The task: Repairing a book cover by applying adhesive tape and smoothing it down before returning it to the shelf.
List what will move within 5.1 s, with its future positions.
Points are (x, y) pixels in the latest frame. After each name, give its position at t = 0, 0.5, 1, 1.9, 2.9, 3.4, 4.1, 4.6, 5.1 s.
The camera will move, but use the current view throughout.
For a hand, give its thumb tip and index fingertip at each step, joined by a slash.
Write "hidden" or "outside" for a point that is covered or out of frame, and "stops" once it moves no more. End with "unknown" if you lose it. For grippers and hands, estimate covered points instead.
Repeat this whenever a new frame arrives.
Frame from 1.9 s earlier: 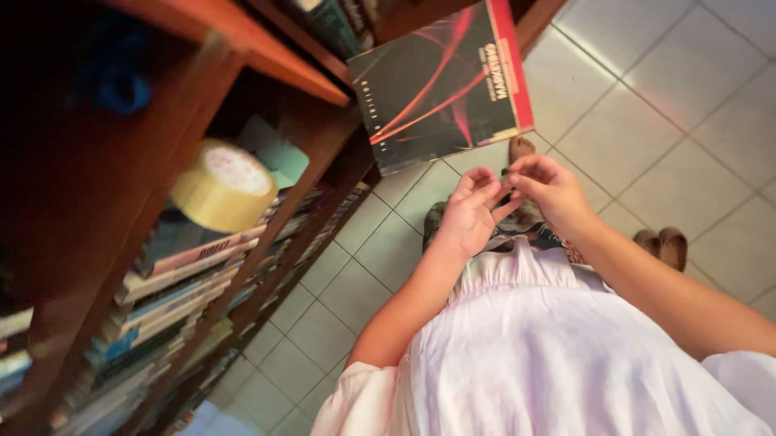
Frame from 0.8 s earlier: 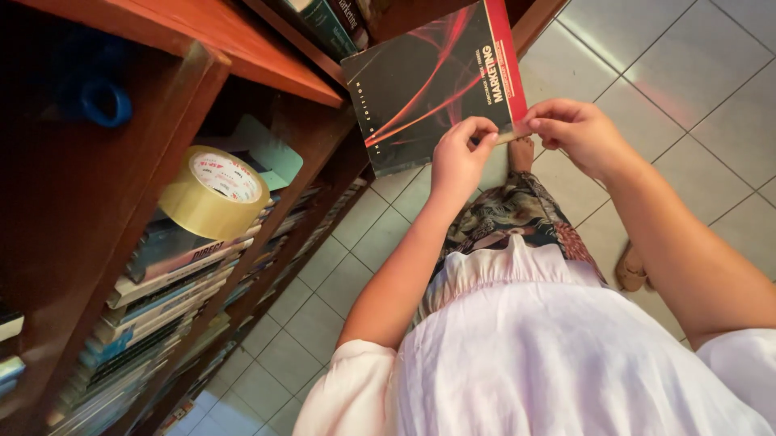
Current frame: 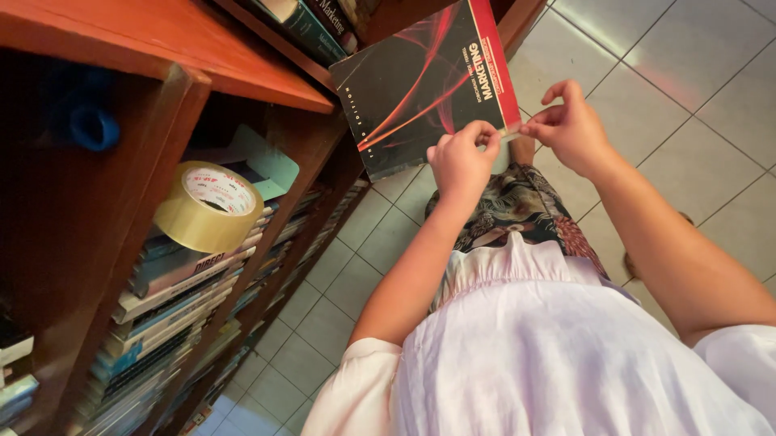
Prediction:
black and red Marketing book: (424, 88) (424, 88) (424, 88) (421, 91) (421, 88) (426, 89) (424, 89) (418, 88) (389, 96)
left hand: (498, 138)/(493, 138) (497, 134)/(489, 138) (495, 135)/(488, 140) (503, 136)/(483, 140) (493, 138)/(471, 139) (496, 134)/(492, 122) (489, 140)/(493, 126) (442, 199)/(449, 200) (416, 199)/(423, 184)
right hand: (524, 132)/(543, 104) (520, 132)/(539, 117) (516, 130)/(535, 117) (516, 132)/(513, 124) (510, 128)/(511, 116) (511, 145)/(516, 95) (513, 135)/(514, 98) (510, 144)/(484, 107) (480, 117)/(474, 96)

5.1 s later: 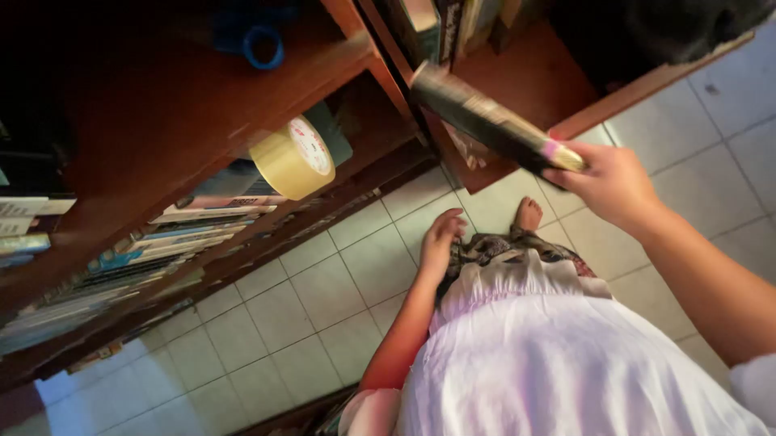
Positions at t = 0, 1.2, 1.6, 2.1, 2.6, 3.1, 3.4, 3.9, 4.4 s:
black and red Marketing book: (495, 125) (489, 144) (493, 152) (500, 151) (494, 157) stops
dark gray wiping cloth: (691, 27) (651, 33) (479, 181) (482, 98) (503, 208) (473, 184) (522, 114) (499, 217) (454, 121)
left hand: (454, 220)/(462, 211) (447, 202)/(443, 199) (442, 208)/(442, 200) (446, 206)/(446, 203) (455, 210)/(454, 206) (448, 218)/(454, 222) (448, 211)/(453, 213) (440, 217)/(457, 212) (477, 233)/(457, 222)
right hand: (551, 174)/(550, 156) (669, 40)/(662, 10) (450, 224)/(433, 185) (456, 123)/(446, 89) (503, 241)/(476, 232) (456, 220)/(433, 187) (494, 153)/(479, 115) (504, 250)/(472, 241) (435, 157)/(419, 120)

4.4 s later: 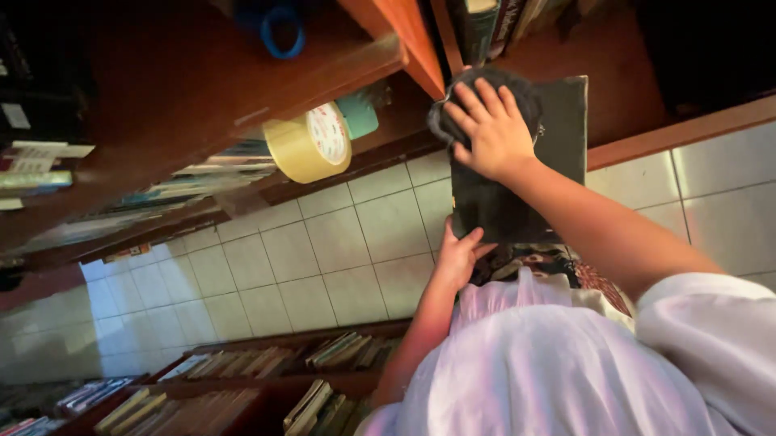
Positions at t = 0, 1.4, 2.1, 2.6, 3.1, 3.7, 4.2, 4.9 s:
black and red Marketing book: (519, 162) (520, 156) (521, 163) (520, 158) (515, 148) (536, 145) (558, 132) (548, 145)
dark gray wiping cloth: (485, 111) (579, 123) (625, 217) (598, 222) (693, 157) outside stops
left hand: (482, 231)/(465, 214) (473, 212)/(469, 202) (469, 212)/(466, 202) (465, 205)/(461, 198) (439, 168)/(426, 165) (448, 158)/(424, 154) (452, 139)/(432, 121) (449, 133)/(430, 120)
right hand: (455, 147)/(447, 104) (559, 169)/(546, 121) (630, 230)/(601, 223) (612, 238)/(584, 237) unknown

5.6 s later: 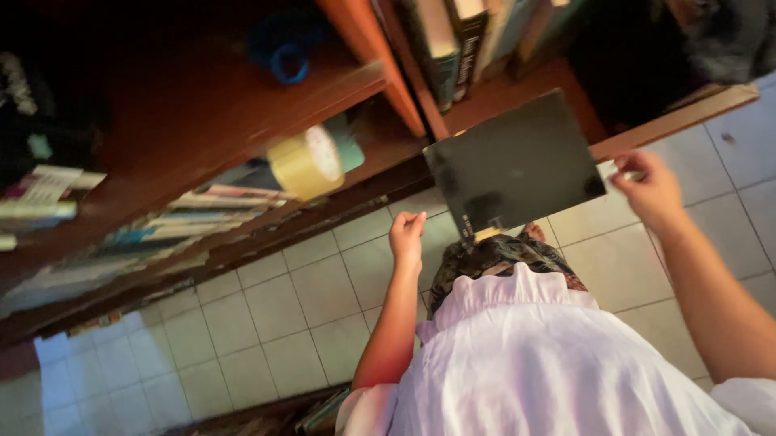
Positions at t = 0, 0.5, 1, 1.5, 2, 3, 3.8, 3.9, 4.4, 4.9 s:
blue-handled scissors: (284, 56) (273, 54) (299, 44) (422, 133) (388, 168) (274, 46) (303, 49) stops
strip of clear tape: hidden hidden (245, 163) (262, 193) (269, 217) (406, 245) (554, 242) (561, 238) (589, 208) (589, 191)
left hand: (421, 214)/(417, 222) (280, 213)/(269, 205) (261, 174)/(256, 171) (282, 217)/(256, 199) (281, 225)/(254, 207) (392, 244)/(388, 238) (539, 233)/(535, 233) (551, 229)/(543, 227) (567, 220)/(560, 214) (579, 196)/(569, 200)
right hand: (613, 176)/(609, 157) (320, 88)/(297, 67) (310, 60)/(322, 37) (431, 156)/(417, 140) (397, 180)/(399, 192) (316, 104)/(280, 73) (558, 238)/(559, 233) (565, 232)/(567, 228) (612, 204)/(612, 200) (601, 195)/(601, 187)

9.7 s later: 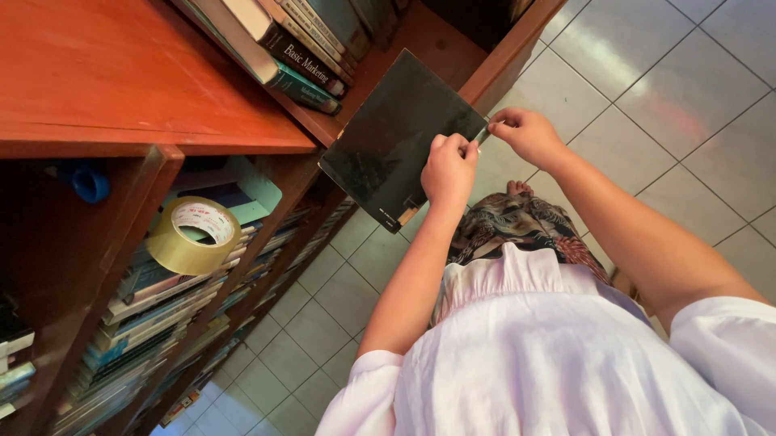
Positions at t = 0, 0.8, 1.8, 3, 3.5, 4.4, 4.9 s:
left hand: (475, 147)/(467, 155) (471, 144)/(463, 156) (470, 175)/(467, 140) (452, 162)/(482, 141) (459, 165)/(471, 151) stops
right hand: (491, 127)/(492, 124) (486, 129)/(486, 107) (479, 136)/(490, 105) (485, 130)/(485, 118) (475, 145)/(483, 120) (473, 155)/(482, 119) (490, 135)/(486, 121)

